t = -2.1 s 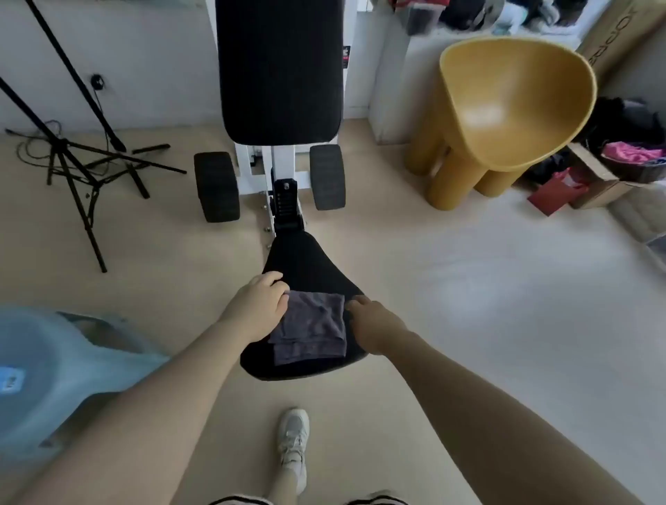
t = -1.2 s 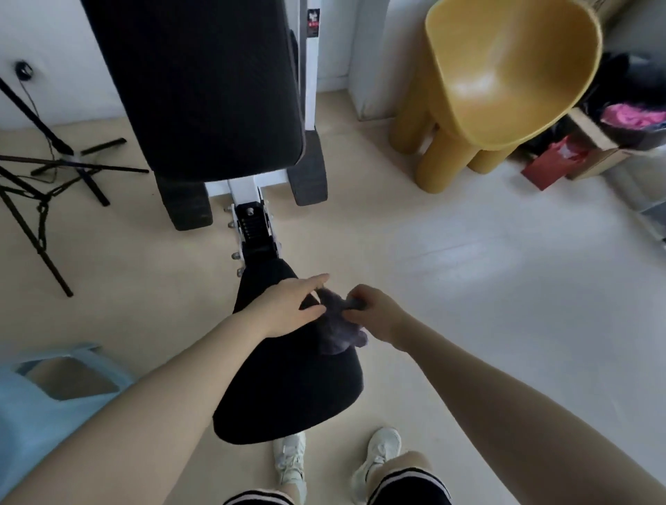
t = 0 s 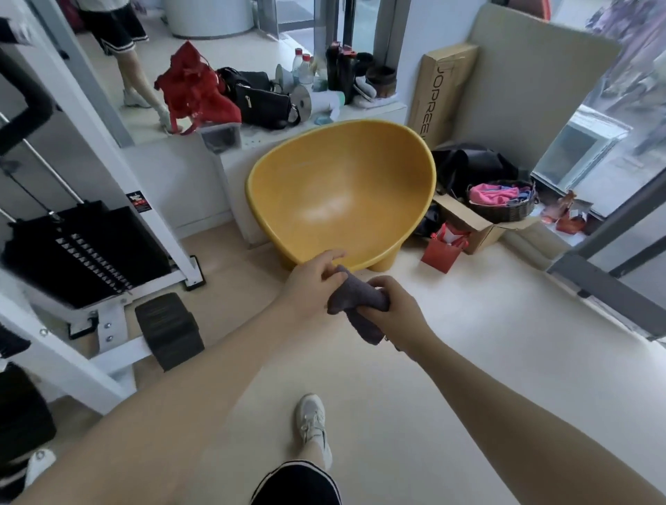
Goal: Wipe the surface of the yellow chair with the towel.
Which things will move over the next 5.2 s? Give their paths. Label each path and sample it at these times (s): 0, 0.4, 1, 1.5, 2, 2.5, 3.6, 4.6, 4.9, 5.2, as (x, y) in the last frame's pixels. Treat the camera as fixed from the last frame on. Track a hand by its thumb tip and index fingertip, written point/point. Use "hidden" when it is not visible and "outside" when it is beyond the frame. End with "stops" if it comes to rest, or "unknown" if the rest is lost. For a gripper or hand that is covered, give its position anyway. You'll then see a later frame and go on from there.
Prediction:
small gray-purple towel: (358, 301) (345, 209) (339, 172) (308, 232) (285, 241) (286, 240) (309, 260) (317, 262) (302, 237) (322, 262)
left hand: (346, 274)/(353, 255) (333, 199)/(325, 201) (330, 191)/(334, 176) (290, 238)/(263, 233) (290, 240)/(272, 233) (289, 243)/(274, 235) (291, 251)/(273, 242) (317, 256)/(297, 243) (321, 260)/(301, 248) (313, 254)/(302, 251)
right hand: (363, 306)/(365, 288) (353, 201)/(362, 198) (342, 175)/(334, 162) (309, 228)/(303, 221) (286, 241)/(279, 236) (293, 243)/(282, 235) (317, 262)/(303, 256) (324, 262)/(309, 257) (311, 239)/(298, 230) (331, 261)/(314, 260)

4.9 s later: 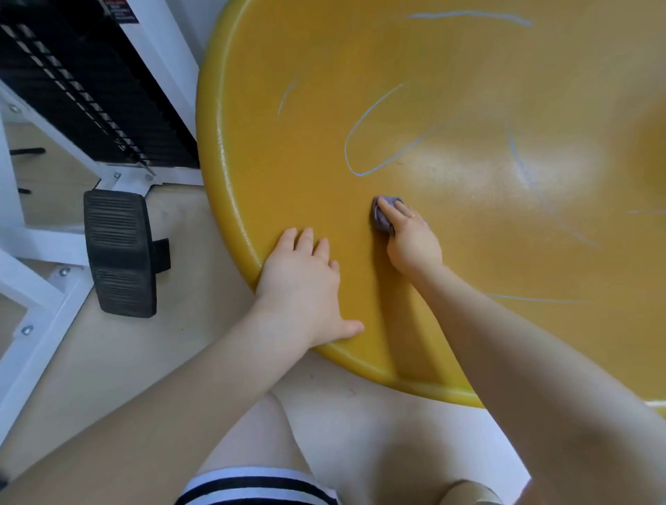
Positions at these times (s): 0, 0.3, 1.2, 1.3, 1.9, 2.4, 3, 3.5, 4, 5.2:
small gray-purple towel: (384, 213) (372, 316) (388, 331) (389, 282) (425, 341) (422, 236) (441, 206) (494, 319) (456, 208) (506, 306)
left hand: (366, 315)/(341, 245) (350, 285)/(338, 255) (373, 309)/(363, 294) (377, 318)/(364, 291) (419, 327)/(386, 272) (435, 327)/(401, 261) (447, 327)/(411, 261) (460, 319)/(421, 245) (459, 320)/(425, 246) (474, 312)/(452, 226)
right hand: (400, 230)/(382, 194) (396, 336)/(354, 298) (407, 350)/(372, 308) (407, 302)/(382, 267) (447, 358)/(409, 329) (446, 242)/(411, 221) (459, 207)/(428, 189) (495, 336)/(466, 317) (458, 217)/(446, 198) (512, 313)/(487, 303)

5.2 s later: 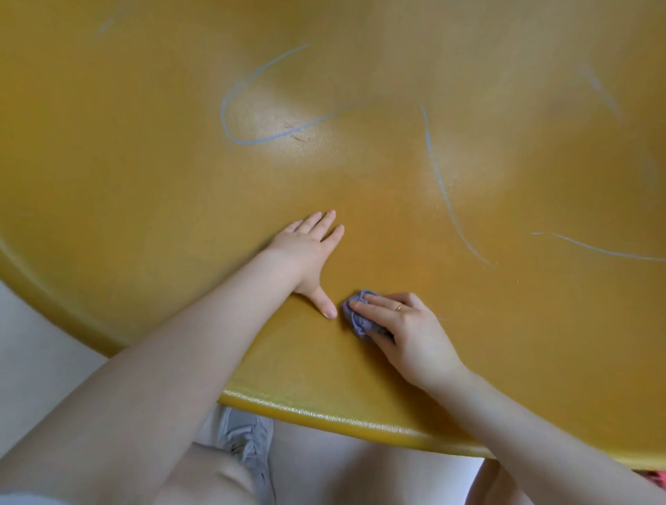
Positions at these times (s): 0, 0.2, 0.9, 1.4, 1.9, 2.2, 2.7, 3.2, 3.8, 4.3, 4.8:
small gray-purple towel: (363, 313) (380, 217) (394, 305) (395, 334) (434, 204) (390, 274) (459, 198) (424, 283) (405, 376) (519, 295) (453, 353)
left hand: (336, 315)/(342, 218) (332, 314)/(342, 217) (345, 319)/(366, 235) (365, 338)/(369, 253) (371, 284)/(366, 220) (376, 281)/(378, 201) (375, 282)/(376, 202) (389, 293)/(391, 240) (389, 339)/(388, 261) (390, 335)/(392, 293) (412, 333)/(402, 287)
right hand: (362, 322)/(350, 307) (383, 217)/(375, 199) (395, 320)/(383, 298) (395, 340)/(379, 328) (436, 209)/(427, 195) (395, 286)/(386, 277) (461, 202)/(454, 187) (421, 291)/(413, 280) (405, 392)/(395, 382) (518, 298)/(512, 281) (450, 355)/(441, 333)

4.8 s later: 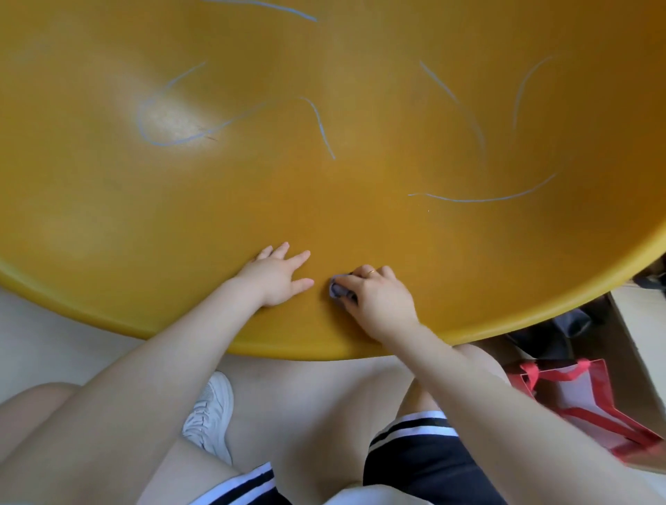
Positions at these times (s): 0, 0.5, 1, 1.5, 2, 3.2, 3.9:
small gray-purple towel: (342, 288) (395, 257) (394, 168) (410, 238) (441, 158) (415, 267) (453, 267)
left hand: (312, 279)/(307, 248) (329, 300)/(319, 247) (346, 252)/(353, 197) (359, 242)/(354, 192) (362, 240)/(364, 183) (371, 239)/(361, 189) (372, 250)/(362, 197)
right hand: (338, 289)/(334, 276) (398, 254)/(384, 245) (385, 169)/(374, 158) (391, 251)/(389, 234) (428, 165)/(423, 155) (423, 273)/(408, 270) (461, 273)/(443, 262)

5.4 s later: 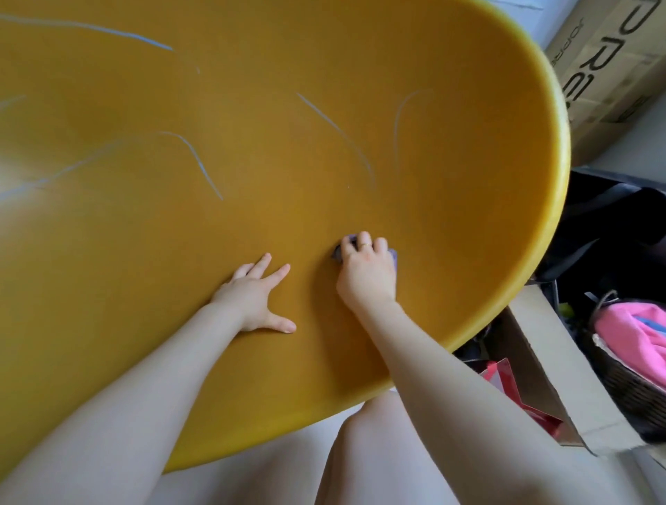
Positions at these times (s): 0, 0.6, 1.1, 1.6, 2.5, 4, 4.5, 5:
small gray-purple towel: (360, 251) (489, 152) (392, 213) (467, 115) (432, 99) (354, 150) (374, 108) (298, 167)
left hand: (296, 327)/(290, 260) (309, 255)/(315, 202) (314, 249)/(326, 168) (315, 235)/(329, 169) (316, 158)/(339, 68) (315, 155)/(303, 61) (290, 168)/(266, 78) (285, 165)/(265, 80)
right hand: (352, 260)/(350, 236) (483, 160)/(483, 137) (392, 232)/(385, 207) (450, 130)/(449, 106) (415, 113)/(403, 104) (350, 164)/(339, 143) (374, 117)/(368, 98) (301, 173)/(290, 164)

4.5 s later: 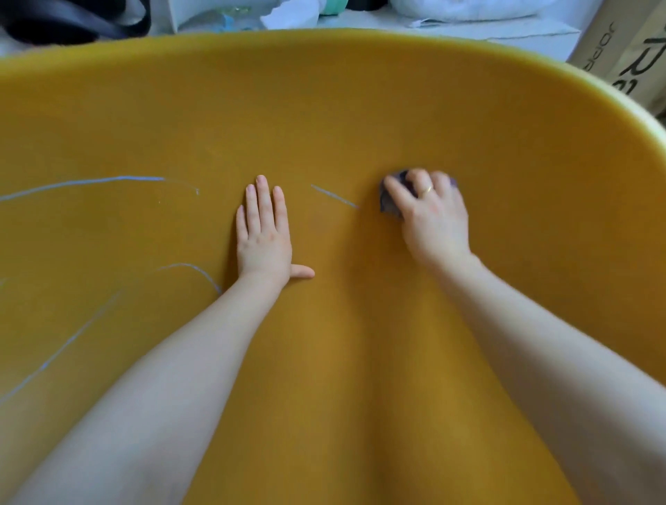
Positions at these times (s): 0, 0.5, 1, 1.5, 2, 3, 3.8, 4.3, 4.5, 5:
small gray-purple towel: (406, 191) (326, 270) (372, 126) (331, 209) (325, 192) (313, 202) (343, 264) (337, 227) (289, 269) (273, 246)
left hand: (316, 270)/(272, 182) (310, 268)/(272, 184) (265, 246)/(261, 151) (267, 245)/(249, 143) (267, 244)/(249, 142) (269, 243)/(249, 143) (269, 238)/(256, 156) (209, 370)/(168, 278) (208, 368)/(156, 266) (210, 367)/(156, 267)
right hand: (408, 202)/(396, 180) (333, 279)/(315, 265) (387, 135)/(372, 111) (336, 217)/(315, 199) (324, 209)/(304, 183) (296, 226)/(282, 197) (325, 293)/(313, 269) (327, 241)/(313, 223) (287, 288)/(273, 265) (274, 255)/(269, 231)

